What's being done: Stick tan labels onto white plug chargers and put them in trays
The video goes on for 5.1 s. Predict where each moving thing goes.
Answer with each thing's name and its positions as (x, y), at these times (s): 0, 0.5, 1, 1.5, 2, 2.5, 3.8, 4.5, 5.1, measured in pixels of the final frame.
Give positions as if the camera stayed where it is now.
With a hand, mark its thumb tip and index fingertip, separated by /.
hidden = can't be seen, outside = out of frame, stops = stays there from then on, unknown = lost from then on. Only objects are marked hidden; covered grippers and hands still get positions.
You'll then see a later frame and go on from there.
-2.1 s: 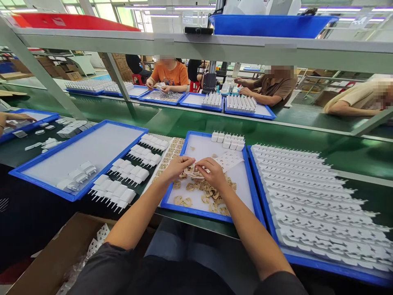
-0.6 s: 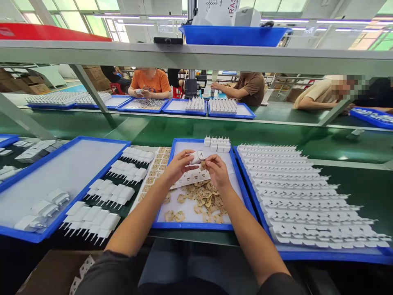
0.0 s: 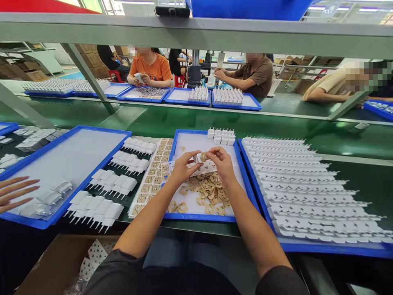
white plug charger: (199, 158) (199, 158) (198, 159) (198, 159) (198, 157) (200, 160) (189, 154) (61, 182) (56, 189)
tan label: (203, 157) (202, 158) (201, 158) (201, 159) (199, 156) (202, 161) (201, 175) hidden hidden
white label backing strip: (200, 168) (200, 168) (200, 168) (200, 168) (200, 168) (200, 168) (200, 168) (188, 167) (193, 167)
left hand: (202, 164)/(201, 152) (203, 164)/(201, 152) (202, 164)/(202, 153) (202, 164)/(203, 154) (201, 162)/(197, 153) (202, 164)/(202, 157) (196, 157)/(191, 149) (77, 170)/(53, 169) (150, 163)/(147, 157)
right hand: (208, 154)/(210, 154) (206, 155)/(208, 154) (205, 155)/(207, 155) (203, 156)/(205, 156) (200, 159)/(201, 152) (203, 157)/(204, 156) (200, 168)/(200, 169) (198, 173)/(195, 173) (203, 162)/(202, 155)

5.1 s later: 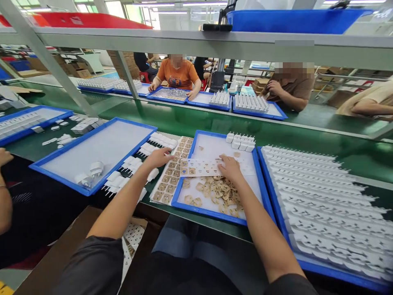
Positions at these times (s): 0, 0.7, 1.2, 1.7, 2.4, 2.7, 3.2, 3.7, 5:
white plug charger: (230, 138) (230, 138) (230, 138) (230, 138) (230, 138) (229, 138) (218, 154) (214, 159) (214, 163)
tan label: hidden (199, 174) (202, 172) (202, 173) (215, 161) (222, 159) (224, 164) (222, 164) (218, 162)
white label backing strip: (210, 167) (223, 171) (223, 168) (223, 168) (218, 170) stops
left hand: (171, 157)/(169, 152) (195, 175)/(194, 161) (196, 170)/(196, 156) (193, 170)/(194, 156) (222, 143)/(226, 132) (232, 142)/(233, 135) (218, 158)/(218, 149) (217, 165)/(216, 154) (217, 167)/(219, 157)
right hand: (220, 164)/(219, 157) (200, 173)/(196, 171) (201, 171)/(198, 170) (203, 170)/(201, 171) (220, 161)/(219, 161) (225, 158)/(224, 158) (227, 162)/(228, 161) (224, 161)/(225, 160) (222, 158)/(224, 157)

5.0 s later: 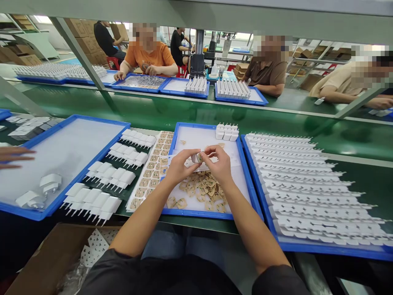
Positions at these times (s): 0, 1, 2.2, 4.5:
white label backing strip: (199, 167) (199, 167) (199, 167) (190, 161)
right hand: (203, 153)/(206, 152) (205, 157)/(203, 153) (205, 155)/(204, 153) (198, 165)/(196, 165)

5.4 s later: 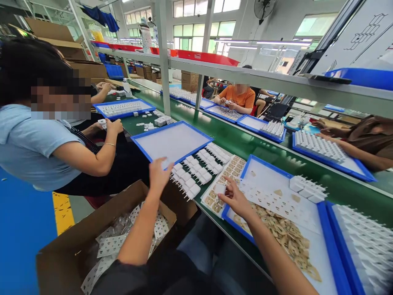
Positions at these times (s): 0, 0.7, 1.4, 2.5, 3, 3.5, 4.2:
blue tray with white liner: (172, 143) (171, 138) (171, 134) (259, 216) (259, 221) (260, 226) (255, 219)
white plug charger: (220, 188) (221, 183) hidden (186, 150) stops
row of white plug chargers: (185, 181) (185, 181) (185, 181) (185, 181) (185, 181) (185, 179) (180, 174)
left hand: (174, 165)/(169, 161) (159, 148)/(153, 146) (123, 169)/(128, 155) (223, 277)/(226, 258) (170, 189)/(171, 191) (186, 176)/(188, 171) (205, 187)/(211, 183)

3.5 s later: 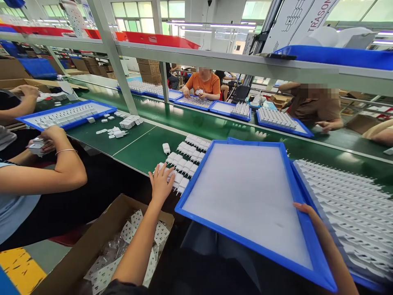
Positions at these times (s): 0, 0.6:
row of white plug chargers: (173, 178) (166, 175)
left hand: (173, 174)/(174, 169) (195, 179)/(200, 173)
right hand: (289, 203)/(282, 195) (283, 196)/(279, 183)

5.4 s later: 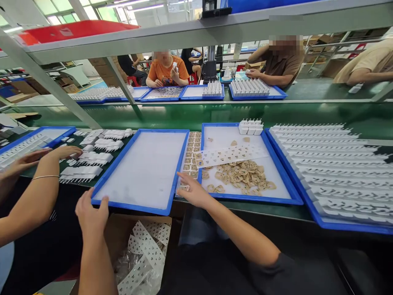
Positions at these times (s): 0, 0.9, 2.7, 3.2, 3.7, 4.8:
blue tray with white liner: (146, 168) (148, 164) (275, 80) outside outside outside
right hand: (179, 190)/(176, 172) (234, 189)/(226, 187) (382, 206)/(388, 188) unknown

